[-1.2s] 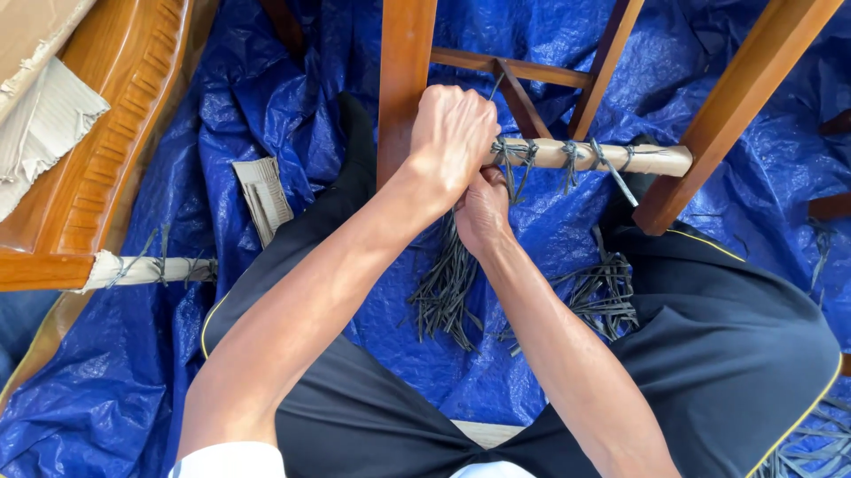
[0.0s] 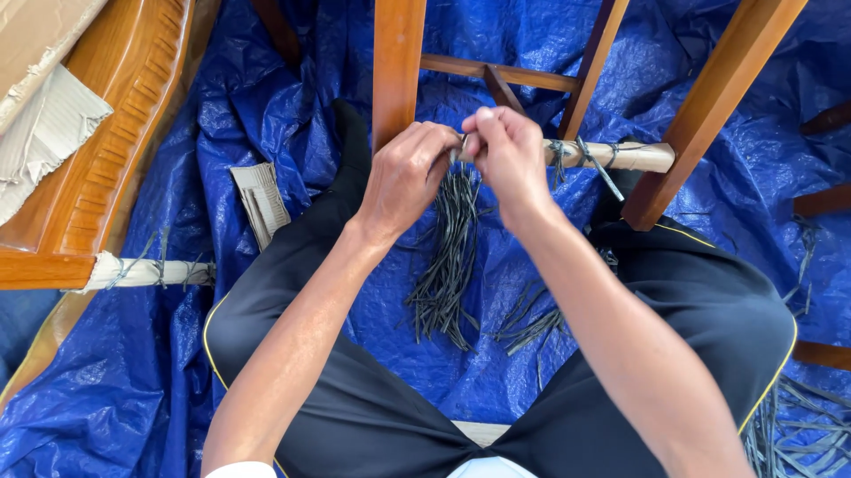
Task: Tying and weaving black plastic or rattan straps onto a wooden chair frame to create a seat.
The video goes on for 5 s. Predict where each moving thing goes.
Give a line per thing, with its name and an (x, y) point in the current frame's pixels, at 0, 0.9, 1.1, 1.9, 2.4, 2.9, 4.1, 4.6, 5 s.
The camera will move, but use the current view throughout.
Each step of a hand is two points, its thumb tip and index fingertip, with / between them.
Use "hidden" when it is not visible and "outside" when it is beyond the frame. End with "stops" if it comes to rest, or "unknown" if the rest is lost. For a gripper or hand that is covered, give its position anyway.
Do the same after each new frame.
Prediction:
short black plastic strap: (463, 143) (473, 137) (474, 135) (459, 157) (456, 147) (445, 133) (457, 125) (457, 134) (445, 143)
left hand: (449, 153)/(452, 147) (459, 149)/(455, 148) (459, 146)/(456, 146) (451, 166)/(452, 156) (456, 160)/(451, 152) (449, 150)/(440, 125) (451, 135)/(449, 122) (447, 152)/(445, 117) (439, 139)/(444, 126)
right hand: (483, 113)/(468, 130) (447, 187)/(454, 170) (431, 174)/(435, 160) (468, 170)/(468, 181) (467, 131)/(463, 138) (454, 132)/(453, 128) (458, 123)/(452, 142) (457, 139)/(458, 141) (459, 154)/(459, 138)

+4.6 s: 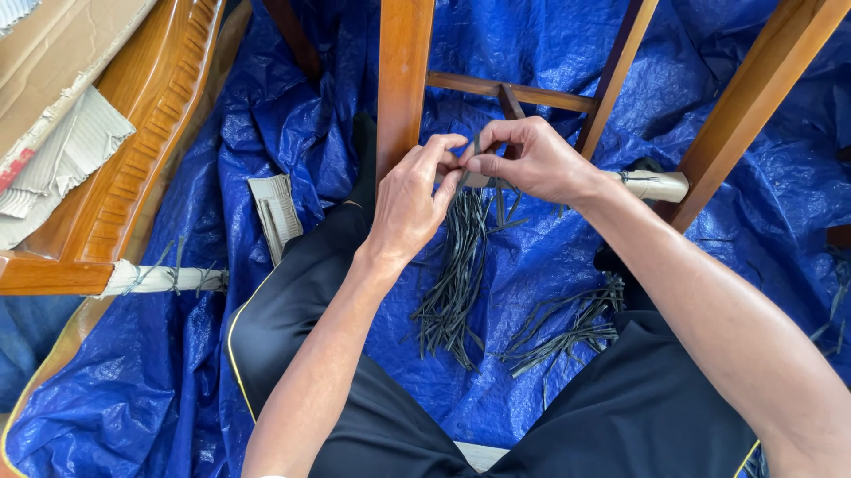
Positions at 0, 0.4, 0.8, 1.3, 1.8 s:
left hand: (460, 175)/(459, 141) (452, 162)/(457, 149) (454, 170)/(444, 168) (449, 198)/(438, 202) (446, 201)/(437, 204)
right hand: (470, 161)/(471, 163) (472, 177)/(472, 162) (475, 160)/(477, 149) (478, 128)/(509, 106) (460, 147)/(472, 144)

